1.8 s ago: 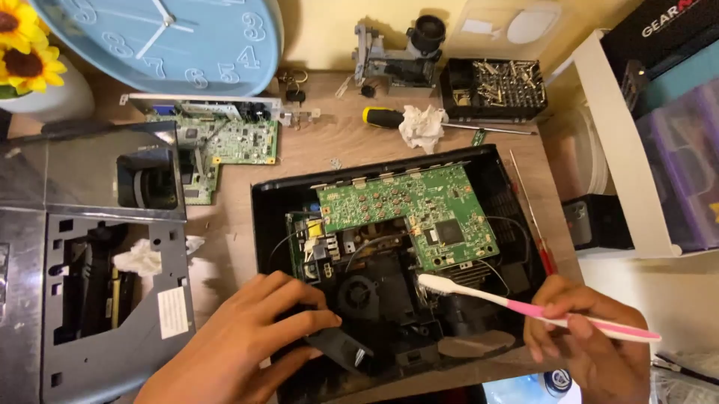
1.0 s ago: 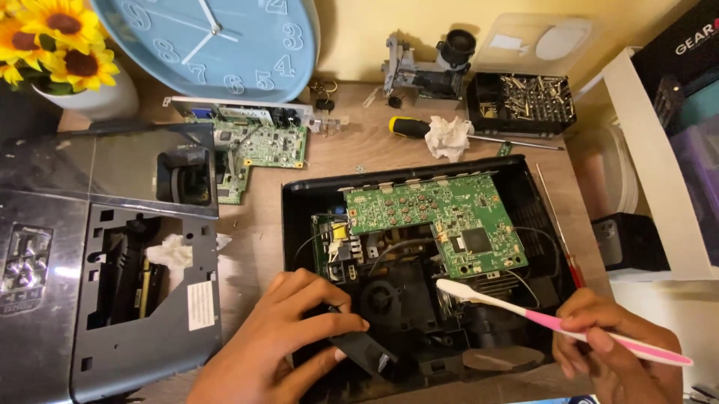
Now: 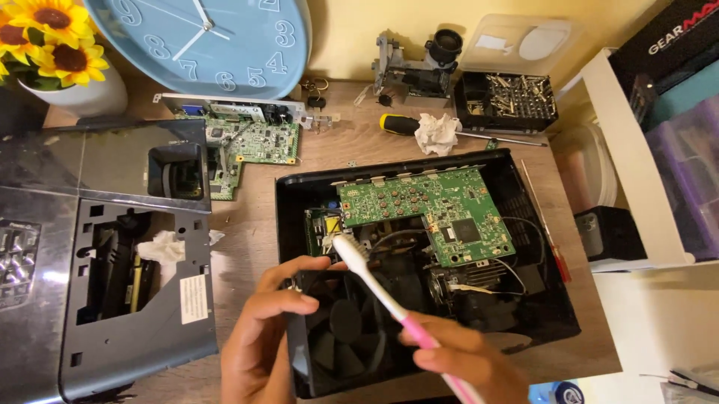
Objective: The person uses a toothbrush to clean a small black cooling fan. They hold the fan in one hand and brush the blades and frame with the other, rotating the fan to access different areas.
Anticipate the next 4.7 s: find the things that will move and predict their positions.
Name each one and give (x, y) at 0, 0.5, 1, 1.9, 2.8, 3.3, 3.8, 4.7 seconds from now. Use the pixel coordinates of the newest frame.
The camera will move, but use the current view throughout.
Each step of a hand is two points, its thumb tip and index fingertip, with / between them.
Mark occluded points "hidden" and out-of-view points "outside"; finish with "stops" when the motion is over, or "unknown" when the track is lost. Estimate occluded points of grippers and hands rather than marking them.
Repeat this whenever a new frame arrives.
small black cooling fan: (344, 328) (390, 326) (369, 309) (353, 291) (354, 292) (361, 296) (363, 301) (367, 301)
pink and white toothbrush: (413, 328) (463, 327) (443, 326) (477, 340) (491, 329) (481, 356) (465, 331) (461, 352)
left hand: (298, 317)/(317, 311) (321, 275)/(354, 250) (377, 365)/(334, 272) (365, 341)/(314, 256) (364, 339)/(320, 257) (368, 342)/(329, 258) (374, 350)/(334, 264) (374, 349)/(338, 266)
right hand: outside/(422, 363) (440, 386)/(465, 345) (431, 358)/(441, 349) (511, 346)/(489, 356) (529, 344)/(502, 352) (520, 366)/(490, 372) (497, 353)/(469, 350) (504, 367)/(472, 367)

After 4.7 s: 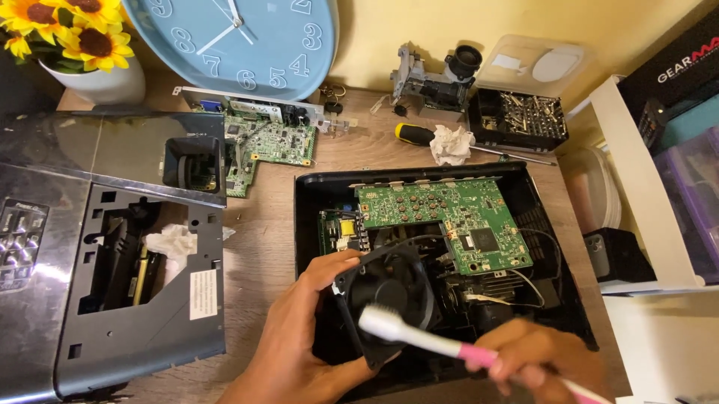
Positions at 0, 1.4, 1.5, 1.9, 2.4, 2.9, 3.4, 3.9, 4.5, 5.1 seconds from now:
pink and white toothbrush: (483, 357) (481, 354) (484, 350) (481, 358) (478, 358) (491, 345) (482, 359) (492, 350) (493, 359) (502, 358)
right hand: (530, 374)/(493, 374) (516, 368)/(488, 368) (524, 363)/(493, 366) (514, 370)/(486, 370) (510, 368)/(483, 369) (530, 360)/(499, 360) (516, 365)/(487, 372) (529, 357)/(500, 363) (528, 364)/(501, 371) (537, 361)/(509, 373)

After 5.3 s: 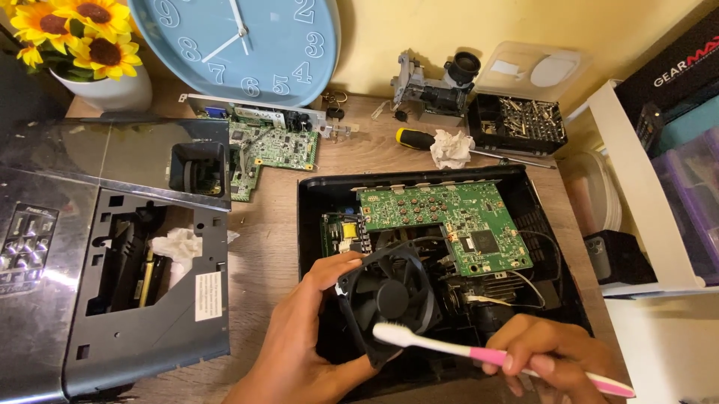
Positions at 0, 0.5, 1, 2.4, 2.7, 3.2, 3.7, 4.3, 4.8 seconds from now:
right hand: (534, 363)/(506, 370) (540, 364)/(517, 374) (530, 354)/(500, 362) (529, 363)/(502, 373) (530, 358)/(508, 371) (525, 355)/(499, 365) (519, 362)/(494, 375) (532, 357)/(508, 373) (526, 359)/(498, 368)

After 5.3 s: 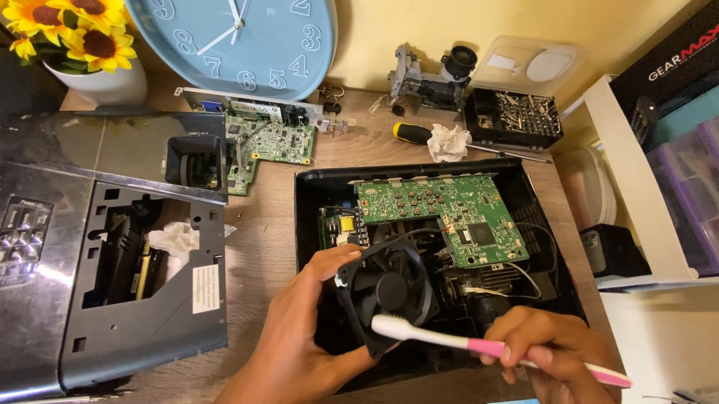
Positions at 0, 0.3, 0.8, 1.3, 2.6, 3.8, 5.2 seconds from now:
small black cooling fan: (390, 292) (390, 292) (390, 292) (392, 291) (406, 252) stops
pink and white toothbrush: (499, 349) (502, 348) (496, 339) (486, 341) (496, 322) (491, 325) (501, 325)
left hand: (392, 341)/(359, 253) (390, 339)/(361, 254) (393, 340)/(362, 255) (392, 340)/(361, 255) (406, 299)/(373, 212) stops
right hand: (532, 351)/(505, 361) (534, 354)/(508, 363) (531, 342)/(498, 353) (519, 350)/(493, 358) (533, 330)/(502, 337) (525, 335)/(497, 342) (535, 335)/(505, 339)

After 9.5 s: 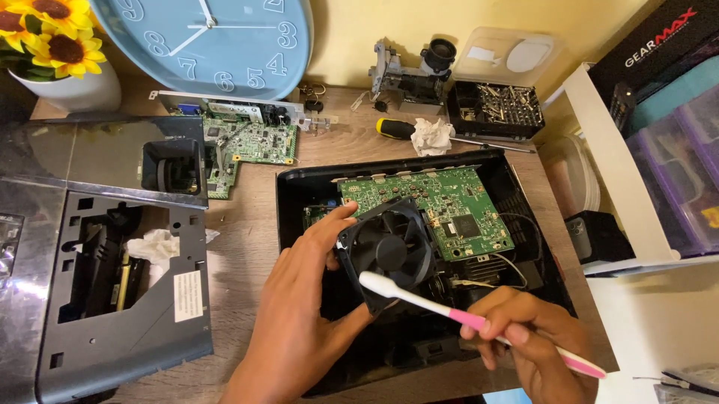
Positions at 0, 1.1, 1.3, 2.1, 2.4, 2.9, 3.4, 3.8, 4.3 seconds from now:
pink and white toothbrush: (480, 323) (480, 323) (484, 326) (492, 315) (477, 324) (490, 320) (491, 313) (481, 318) (489, 328)
right hand: (513, 326)/(485, 335) (511, 327)/(483, 335) (514, 330)/(487, 338) (526, 323)/(497, 328) (506, 328)/(479, 333) (524, 325)/(494, 331) (528, 323)/(498, 328) (513, 326)/(485, 331) (520, 331)/(493, 341)

